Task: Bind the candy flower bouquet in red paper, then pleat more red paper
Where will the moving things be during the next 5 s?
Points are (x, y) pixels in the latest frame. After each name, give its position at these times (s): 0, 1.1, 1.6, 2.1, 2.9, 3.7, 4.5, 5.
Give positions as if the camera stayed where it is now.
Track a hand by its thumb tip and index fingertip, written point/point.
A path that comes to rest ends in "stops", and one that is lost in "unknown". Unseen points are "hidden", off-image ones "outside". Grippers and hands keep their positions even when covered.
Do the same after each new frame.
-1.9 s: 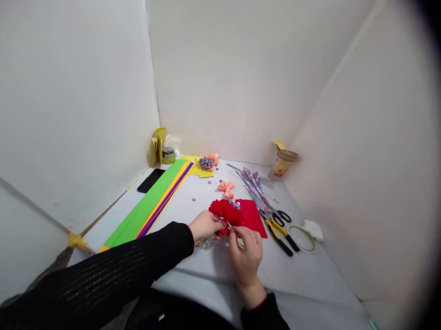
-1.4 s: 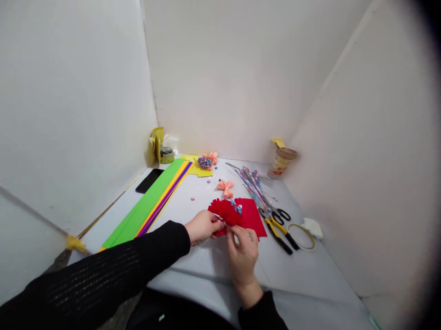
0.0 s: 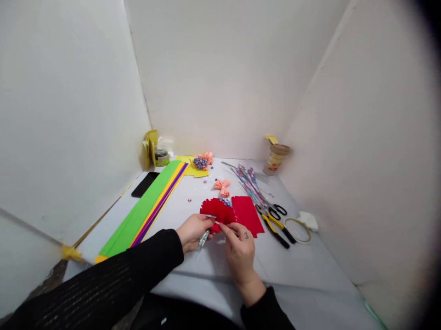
thin white tape roll: hidden (226, 235) (228, 238) (225, 247) (227, 255) (226, 246) (228, 254) (230, 260)
left hand: (219, 221)/(220, 225) (221, 218)/(217, 223) (223, 221)/(222, 218) (224, 221)/(224, 227) (225, 225)/(226, 229) (219, 221)/(216, 226) (217, 222)/(213, 221) (216, 220)/(212, 218)
right hand: (230, 232)/(220, 225) (229, 230)/(219, 227) (231, 234)/(221, 236) (227, 221)/(226, 228) (229, 219)/(230, 233) (226, 224)/(224, 231) (222, 225)/(224, 233) (221, 223)/(222, 231)

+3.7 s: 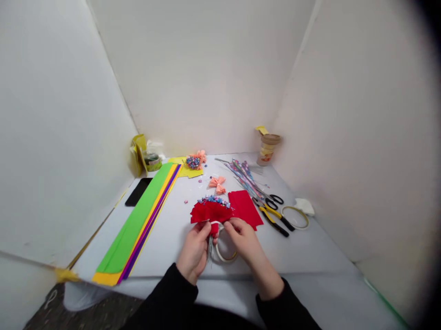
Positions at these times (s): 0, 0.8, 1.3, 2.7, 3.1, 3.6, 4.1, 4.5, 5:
thin white tape roll: (226, 245) (229, 253) (231, 258) (236, 275) (241, 273) (238, 274) (228, 269) (219, 256) (225, 249)
left hand: (216, 221)/(214, 226) (214, 222)/(210, 221) (213, 221)/(209, 218) (214, 224)/(214, 225) (216, 224)/(215, 225) (215, 227)/(217, 230) (213, 225)/(215, 220) (212, 221)/(210, 220) (212, 222)/(206, 221)
right hand: (224, 223)/(223, 230) (220, 224)/(223, 232) (219, 223)/(220, 230) (217, 225)/(219, 235) (216, 225)/(218, 234) (218, 230)/(220, 235) (215, 222)/(221, 229) (215, 226)/(217, 231) (217, 222)/(217, 224)

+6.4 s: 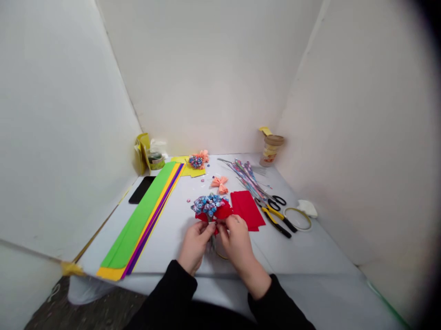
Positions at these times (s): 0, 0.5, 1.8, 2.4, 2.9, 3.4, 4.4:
candy flower bouquet in red paper: (211, 210) (212, 213) (191, 192) (198, 182) (199, 182) (214, 190) (212, 187)
thin white tape roll: (223, 247) (225, 246) (224, 225) stops
left hand: (217, 223)/(218, 223) (219, 226)/(219, 226) (195, 197)/(194, 198) (202, 185)/(200, 194) (202, 187)/(202, 196) (220, 199)/(221, 204) (218, 196)/(216, 202)
right hand: (221, 224)/(219, 227) (220, 222)/(217, 225) (216, 210)/(213, 214) (213, 216)/(208, 204) (219, 206)/(212, 195) (226, 190)/(223, 192) (227, 192)/(226, 187)

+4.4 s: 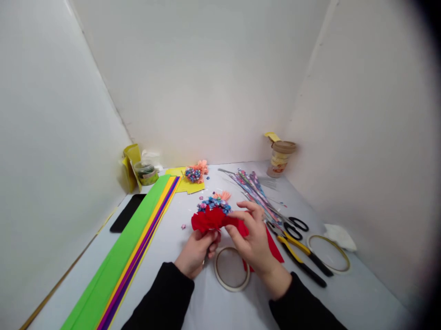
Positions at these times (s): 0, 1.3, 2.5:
candy flower bouquet in red paper: (212, 216) (220, 218) (208, 211)
left hand: (221, 230)/(218, 236) (213, 234)/(218, 224) (213, 224)/(213, 229)

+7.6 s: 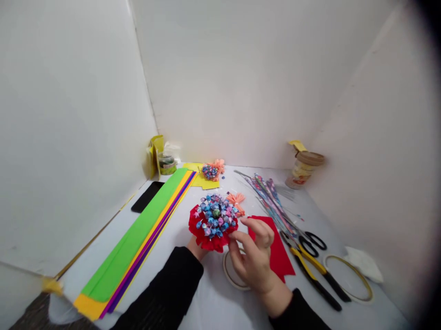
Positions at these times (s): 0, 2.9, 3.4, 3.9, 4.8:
candy flower bouquet in red paper: (214, 223) hidden hidden (205, 218) (217, 207)
right hand: (235, 239)/(230, 237) (225, 256)/(226, 243) (226, 260)/(222, 241) (222, 236)/(216, 233) (224, 231)/(224, 228)

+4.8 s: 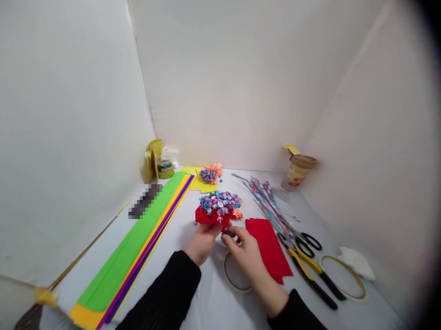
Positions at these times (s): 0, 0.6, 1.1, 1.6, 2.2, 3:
candy flower bouquet in red paper: (216, 211) (226, 217) (218, 221) (192, 185) (189, 185) (186, 199)
left hand: (224, 222)/(229, 220) (226, 232)/(227, 228) (216, 221)/(218, 213) (190, 195)/(190, 192) (186, 192)/(185, 191) (174, 204)/(176, 189)
right hand: (224, 235)/(224, 232) (245, 232)/(245, 234) (257, 226)/(260, 219) (267, 218)/(266, 213) (258, 219)/(255, 218) unknown

